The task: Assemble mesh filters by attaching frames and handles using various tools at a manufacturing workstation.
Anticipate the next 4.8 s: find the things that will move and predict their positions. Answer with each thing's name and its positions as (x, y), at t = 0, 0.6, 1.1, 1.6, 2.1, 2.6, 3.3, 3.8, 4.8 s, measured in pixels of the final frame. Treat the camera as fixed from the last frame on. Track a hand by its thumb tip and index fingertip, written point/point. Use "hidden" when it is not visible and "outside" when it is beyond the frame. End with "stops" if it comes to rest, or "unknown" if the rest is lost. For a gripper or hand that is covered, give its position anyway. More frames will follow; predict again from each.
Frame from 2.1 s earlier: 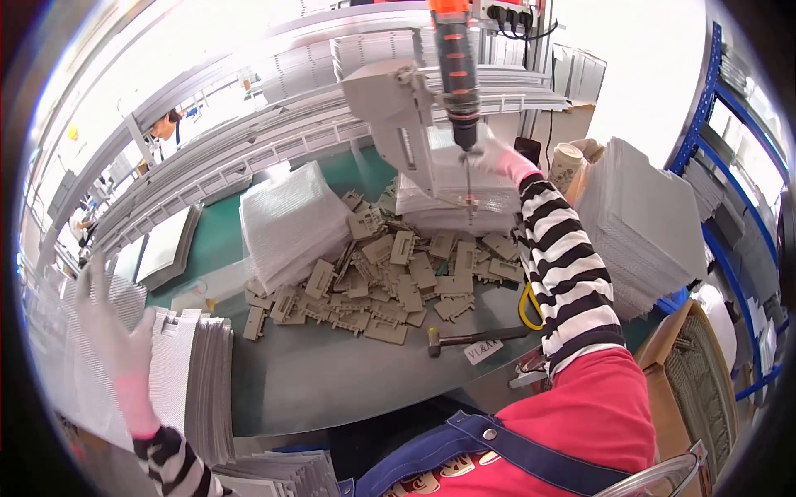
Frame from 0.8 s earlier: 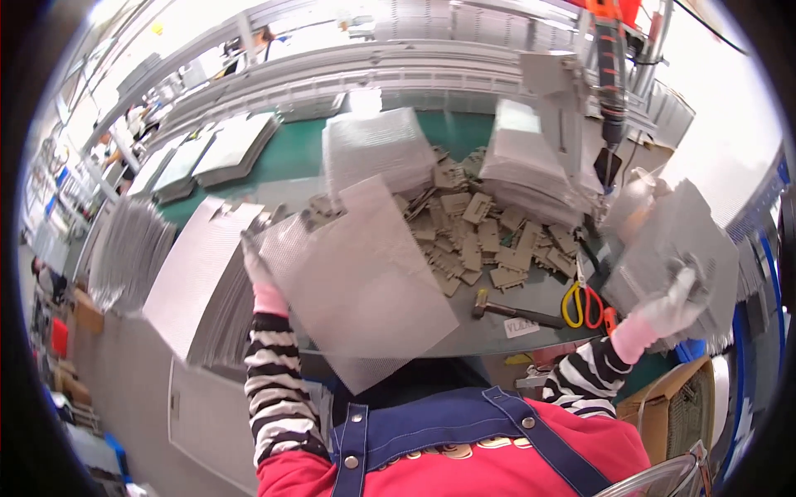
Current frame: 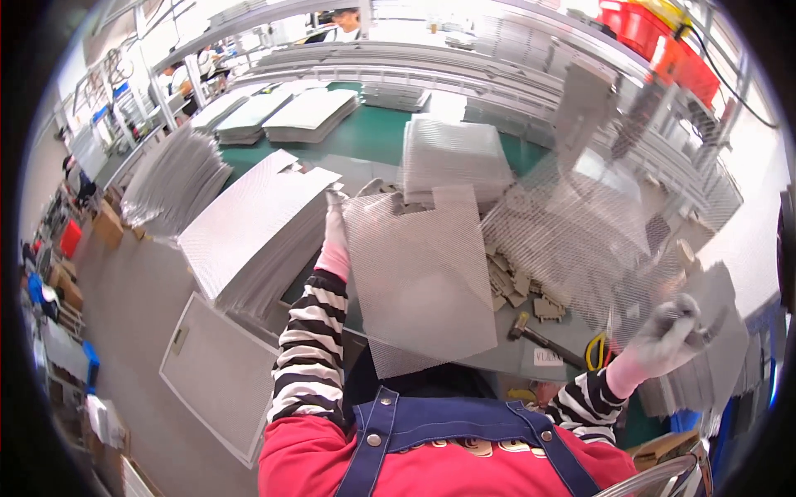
notched metal mesh sheet: (591, 242) (429, 290) (407, 289) (426, 311) (425, 319) hidden hidden hidden hidden
notched metal mesh sheet: (455, 149) (455, 149) (455, 149) (446, 160) (426, 268) (431, 315) (416, 301) stops
notched metal mesh sheet: (596, 201) (596, 201) (596, 201) (596, 201) (596, 201) (596, 201) (596, 201) (607, 206) (616, 207)
left hand: (325, 187)/(380, 185) (333, 191)/(385, 194) (310, 197)/(353, 194) (346, 230)/(387, 229) (344, 226)/(379, 229) (345, 225)/(380, 225) (325, 217)/(363, 212) (326, 207)/(373, 205) (326, 203)/(370, 205)
right hand: (687, 311)/(704, 301) (495, 312)/(496, 289) (490, 280)/(499, 258) (482, 161)/(501, 131) (495, 286)/(498, 252) (485, 323)/(487, 290) (540, 294)/(548, 276) (631, 219)/(648, 211) (674, 220)/(651, 207)

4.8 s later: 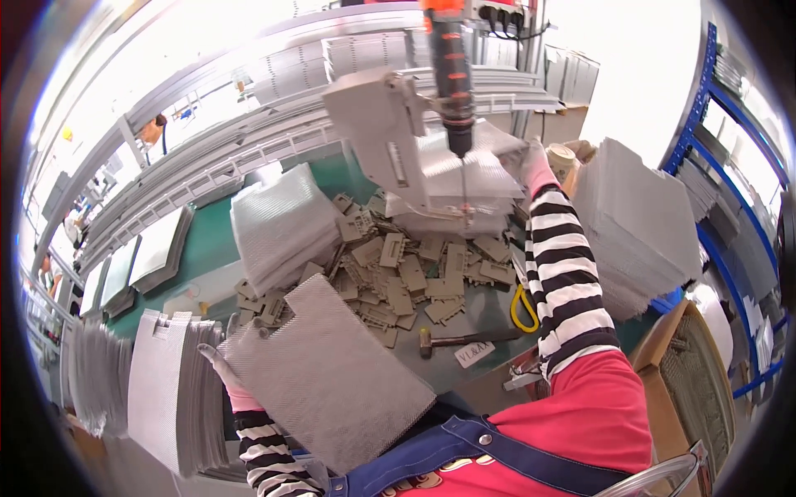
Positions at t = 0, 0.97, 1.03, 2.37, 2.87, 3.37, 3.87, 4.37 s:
notched metal mesh sheet: (330, 373) (320, 360) (315, 358) hidden hidden hidden hidden hidden
notched metal mesh sheet: (466, 162) (595, 201) (586, 232) (330, 346) (328, 353) (322, 341) hidden hidden
notched metal mesh sheet: (649, 209) (649, 209) (649, 209) (649, 209) (650, 210) (677, 224) (332, 361) (297, 342)
left hand: (196, 345)/(234, 319) (195, 328)/(229, 304) (191, 332)/(223, 305) (220, 299)/(252, 281) (262, 238)/(297, 227) (196, 307)/(227, 288) (199, 324)/(234, 294) (155, 355)/(194, 318)
right hand: (536, 134)/(505, 137) (621, 237)/(665, 216) (605, 244)/(651, 211) (409, 341)/(416, 294) (675, 233)/(698, 214) (731, 218)/(735, 203) (413, 350)/(402, 321) (398, 354)/(396, 337)

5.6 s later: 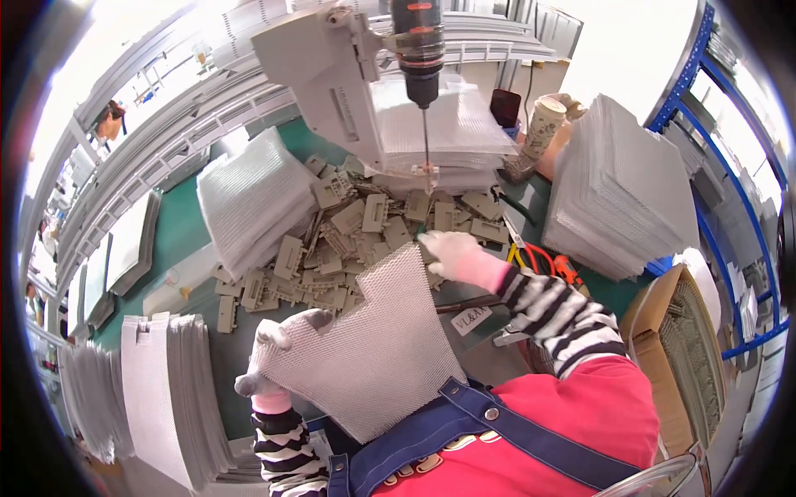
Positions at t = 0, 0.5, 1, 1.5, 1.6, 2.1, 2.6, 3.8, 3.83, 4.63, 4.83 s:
notched metal mesh sheet: (367, 348) (366, 357) (360, 356) (365, 349) (362, 354) (359, 347) (360, 354) (353, 364) stops
gray plastic handle: hidden (455, 260) (323, 246) (320, 282) (317, 283) (313, 283) (327, 288) (323, 301) (322, 298) (323, 295) (327, 303)
left hand: (238, 386)/(289, 344) (255, 358)/(284, 329) (246, 346)/(286, 289) (290, 311)/(285, 282) (302, 309)/(297, 294) (293, 301)/(289, 272) (327, 309)/(324, 291) (324, 327)/(313, 311) (326, 324)/(315, 310) (332, 317)/(318, 302) (320, 326)/(314, 313)
right hand: (433, 267)/(427, 247) (467, 273)/(463, 259) (343, 244)/(350, 243) (339, 262)/(347, 261) (336, 261)/(345, 261) (337, 266)/(320, 247) (364, 271)/(353, 262) (355, 283)/(347, 276) stops

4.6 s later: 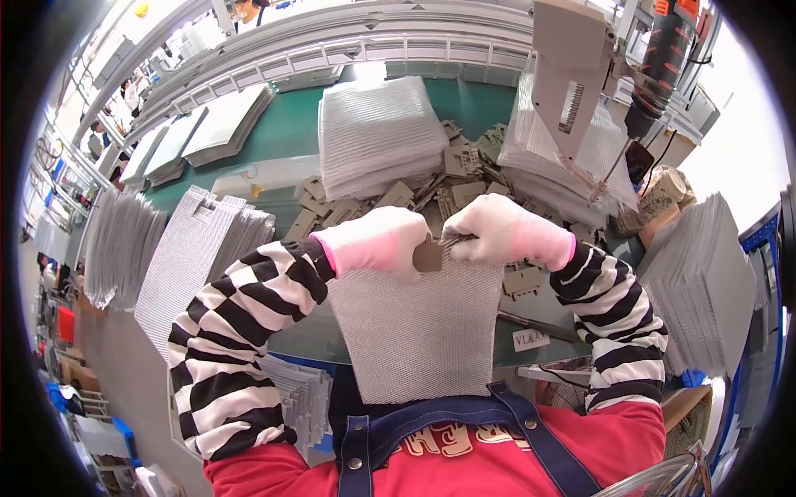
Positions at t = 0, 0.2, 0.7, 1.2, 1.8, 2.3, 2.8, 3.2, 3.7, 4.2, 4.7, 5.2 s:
notched metal mesh sheet: (417, 326) (416, 326) (422, 322) (422, 324) (426, 333) (420, 339) (417, 339) (419, 330) (416, 334) (433, 334) (430, 325) (426, 327)
gray plastic handle: (427, 255) (428, 264) (419, 246) (428, 255) (436, 280) (431, 272) (420, 280) (432, 277) (435, 279) (444, 279) (449, 277) (413, 280)
aluminum frame strip: hidden hidden hidden hidden hidden (386, 27) (395, 41) (367, 249) (372, 261) (388, 258) (428, 257) (428, 257)
left hand: (418, 278)/(409, 258) (402, 282)/(399, 266) (386, 266)/(389, 233) (348, 252)/(347, 237) (338, 289)/(335, 271) (341, 264)/(357, 260) (324, 273)/(341, 271) (352, 266)/(357, 257) (356, 270)/(350, 245) (364, 276)/(351, 244) (321, 356)/(319, 319) (367, 298)/(350, 274)
right hand: (463, 255)/(456, 244) (466, 259)/(458, 250) (447, 229)/(439, 203) (446, 257)/(430, 236) (467, 21)/(467, 12) (454, 42)/(454, 28) (444, 49)/(447, 41) (417, 253)/(385, 235) (447, 263)/(415, 245) (450, 270)/(415, 246) (522, 264)/(515, 248) (522, 266)/(516, 253)

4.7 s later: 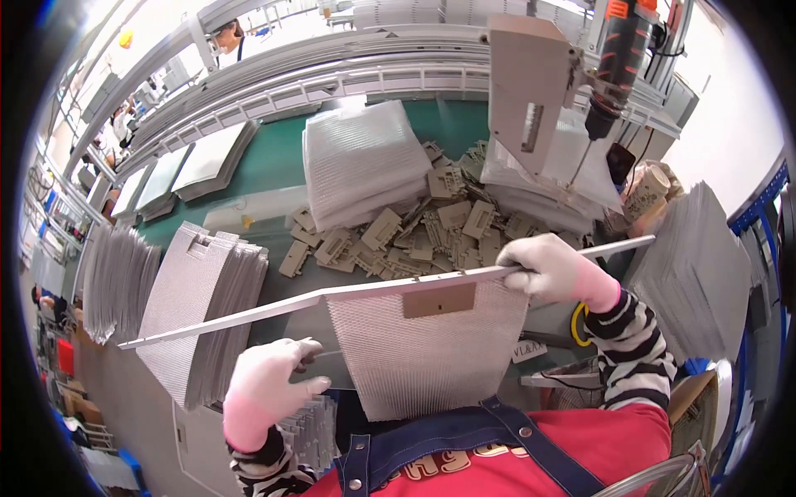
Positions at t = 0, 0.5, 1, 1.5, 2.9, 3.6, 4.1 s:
notched metal mesh sheet: (425, 348) (421, 350) (417, 359) (417, 364) (420, 334) (443, 324) (426, 318)
gray plastic handle: (439, 299) (404, 307) (397, 321) (398, 288) (429, 250) (458, 248) (417, 234)
aluminum frame strip: (417, 282) (417, 282) (421, 289) (415, 246) (418, 228) (452, 225) (410, 211)
left hand: (322, 387)/(317, 352) (361, 328)/(342, 305) (385, 317)/(359, 302) (321, 310)/(320, 292) (343, 405)/(346, 391) (360, 385)/(360, 380) (354, 417)/(356, 409)
right hand: (509, 279)/(501, 265) (509, 282)/(503, 269) (489, 301)/(482, 293) (519, 386)/(518, 371) (512, 366)/(511, 354) (523, 367)/(526, 358) (505, 387)/(508, 369)

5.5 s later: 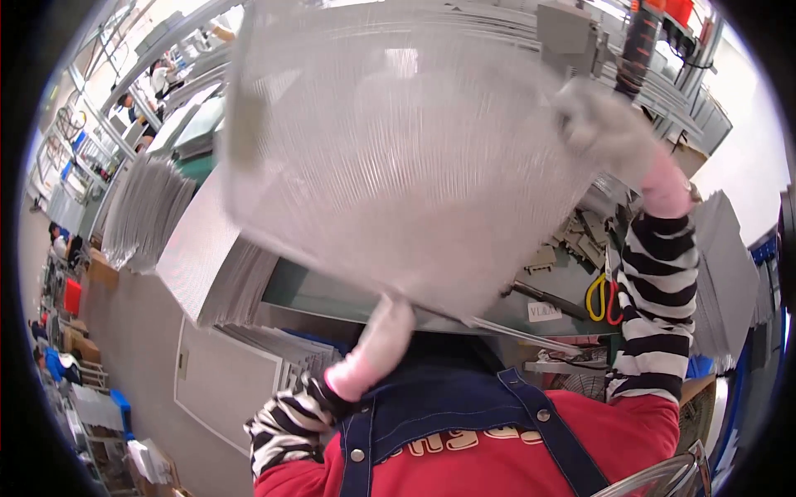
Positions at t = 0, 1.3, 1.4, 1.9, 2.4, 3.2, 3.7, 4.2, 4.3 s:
notched metal mesh sheet: (398, 162) (429, 316) (437, 312) (441, 315) (458, 307) (511, 283) (485, 320) (466, 320) (464, 320)
gray plastic handle: (246, 127) (336, 343) (338, 334) hidden hidden (587, 350) (569, 338) hidden hidden
aluminum frame strip: (231, 130) (456, 244) (471, 240) (498, 231) (487, 289) (544, 214) (448, 248) (538, 249) (545, 250)
left hand: (400, 309)/(403, 294) (426, 267)/(409, 255) (459, 256)/(450, 239) (483, 246)/(484, 226) (424, 252)/(433, 231) (390, 305)/(389, 266) (422, 262)/(418, 250) (389, 258)/(384, 259) (385, 265)/(377, 269)
right hand: (572, 127)/(562, 112) (499, 249)/(511, 236) (500, 247)/(508, 244) (510, 249)/(505, 254) (495, 259)/(506, 258) (587, 277)/(583, 263) (468, 263)/(471, 258) (421, 259)/(426, 256) (409, 259)/(412, 264)

